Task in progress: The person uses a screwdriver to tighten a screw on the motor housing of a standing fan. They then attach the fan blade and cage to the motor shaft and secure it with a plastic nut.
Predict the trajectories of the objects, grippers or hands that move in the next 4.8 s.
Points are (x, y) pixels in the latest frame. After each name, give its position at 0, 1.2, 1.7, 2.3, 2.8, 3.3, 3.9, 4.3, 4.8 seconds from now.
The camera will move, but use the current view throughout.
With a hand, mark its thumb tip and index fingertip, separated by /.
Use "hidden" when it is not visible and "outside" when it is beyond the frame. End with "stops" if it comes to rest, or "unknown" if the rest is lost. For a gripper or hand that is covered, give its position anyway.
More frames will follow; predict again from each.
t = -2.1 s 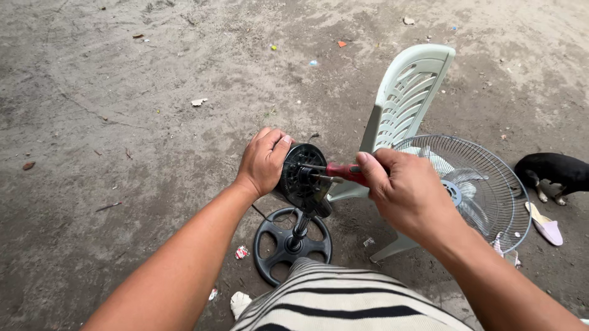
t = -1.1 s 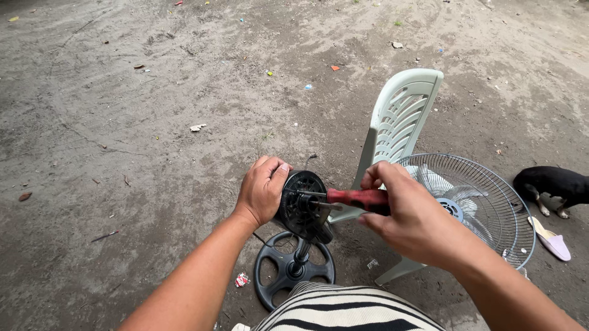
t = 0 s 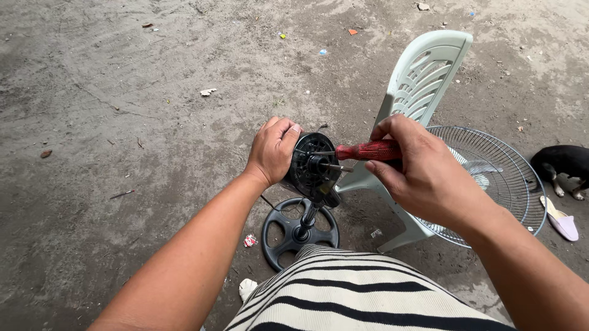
red-handled screwdriver: (359, 152) (405, 166) (349, 156) (369, 171) (379, 195) (382, 197) (365, 203) (354, 196) (353, 196)
small metal screw: hidden hidden hidden (337, 166) (320, 172) (323, 180) (320, 178) (316, 176) (315, 174)
left hand: (296, 127)/(298, 134) (312, 149)/(329, 140) (323, 160)/(341, 145) (326, 173)/(335, 170) (310, 172)/(321, 173) (317, 172)/(324, 183) (317, 177)/(328, 179) stops
right hand: (365, 156)/(376, 139) (379, 182)/(376, 166) (328, 174)/(334, 179) (342, 174)/(351, 188) (379, 214)/(370, 191) (385, 215)/(373, 186) (362, 213)/(359, 197) (352, 207)/(352, 196) (350, 206)/(349, 194)

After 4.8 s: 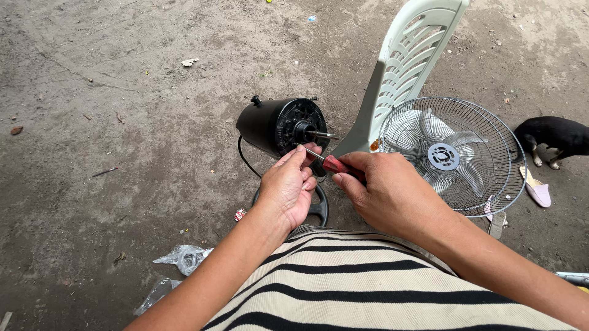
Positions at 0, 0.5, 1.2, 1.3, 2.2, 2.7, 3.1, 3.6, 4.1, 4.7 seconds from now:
right hand: (334, 177)/(334, 165) (334, 173)/(345, 148) (349, 167)/(358, 165) (341, 185)/(351, 144) (357, 168)/(356, 171) (349, 192)/(361, 154) (348, 183)/(355, 157) (349, 168)/(346, 164) (346, 187)/(354, 157) (346, 189)/(349, 168)

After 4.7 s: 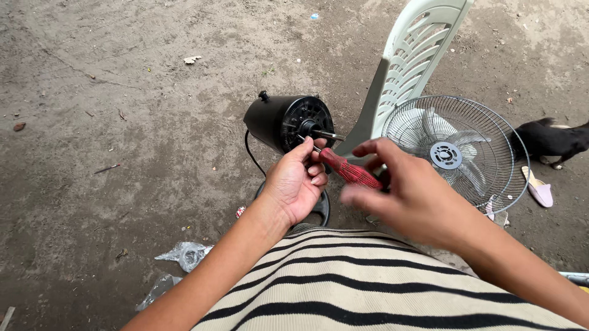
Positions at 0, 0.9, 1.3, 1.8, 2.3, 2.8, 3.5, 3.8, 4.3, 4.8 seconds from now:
red-handled screwdriver: (341, 165) (345, 167) (346, 161) (344, 151) (342, 155) (340, 158) (353, 148) (396, 108) (389, 123) (398, 136)
left hand: (308, 138)/(319, 143) (311, 143)/(326, 149) (309, 141)/(324, 146) (308, 138)/(318, 146) (302, 147)/(316, 157) (306, 92)/(303, 97) (279, 78)/(287, 78) (275, 93)/(280, 80) (302, 86)/(314, 99) (329, 99)/(337, 94)
right hand: (350, 186)/(353, 165) (374, 204)/(370, 164) (374, 193)/(359, 160) (365, 179)/(376, 159) (356, 181)/(349, 144) (344, 180)/(349, 153) (359, 161)/(362, 153) (429, 121)/(399, 122) (386, 146)/(387, 129) (395, 148)/(397, 134)

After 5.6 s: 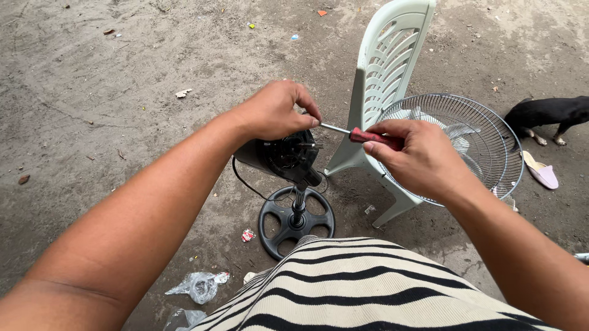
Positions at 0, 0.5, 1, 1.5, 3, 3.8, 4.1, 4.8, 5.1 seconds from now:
red-handled screwdriver: (366, 137) (349, 142) (340, 136) (342, 138) (331, 136) (333, 128) (332, 133) (338, 128) (342, 126)
small metal screw: (318, 123) (306, 135) (295, 136) hidden hidden hidden hidden hidden hidden
left hand: (313, 123)/(316, 120) (294, 120)/(302, 133) (286, 131)/(299, 131) (292, 153)/(296, 134) (268, 125)/(276, 119) (269, 104)/(283, 117) (269, 104)/(284, 117) (275, 105)/(286, 114) (274, 105)/(286, 116)
right hand: (366, 146)/(365, 138) (349, 153)/(352, 142) (336, 144)/(339, 140) (350, 122)/(351, 138) (354, 130)/(360, 134) (341, 120)/(351, 113) (332, 124)/(347, 120) (345, 131)/(362, 120) (353, 128)/(368, 119)

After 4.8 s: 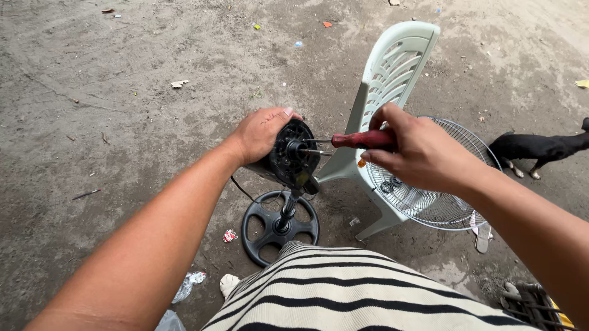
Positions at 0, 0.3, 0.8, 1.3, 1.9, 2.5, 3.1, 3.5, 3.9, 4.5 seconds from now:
right hand: (361, 144)/(375, 135) (367, 142)/(379, 135) (372, 151)/(381, 130) (360, 145)/(368, 133) (359, 138)/(365, 141) (372, 134)/(377, 144) (354, 158)/(370, 139) (355, 157)/(369, 139) (358, 146)/(367, 136) (365, 130)/(375, 122)

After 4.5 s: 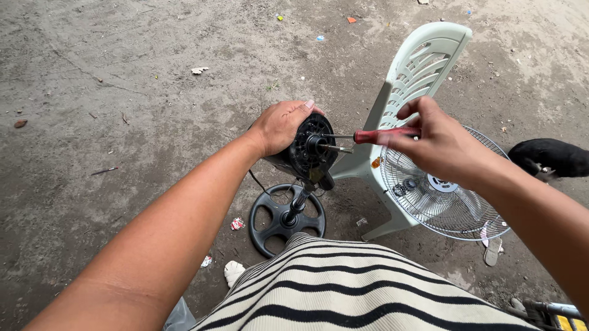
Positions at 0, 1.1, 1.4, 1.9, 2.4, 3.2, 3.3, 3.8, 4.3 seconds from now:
red-handled screwdriver: (373, 136) (364, 139) (360, 139) (361, 138) (365, 139) (354, 140) (351, 141) (352, 139) (346, 154)
right hand: (389, 132)/(399, 124) (373, 144)/(378, 144) (366, 153)/(352, 132) (358, 146)/(353, 139) (364, 151)/(350, 137) (353, 151)/(344, 136) (353, 151)/(341, 136) (348, 145)/(339, 137) (353, 164)/(342, 149)

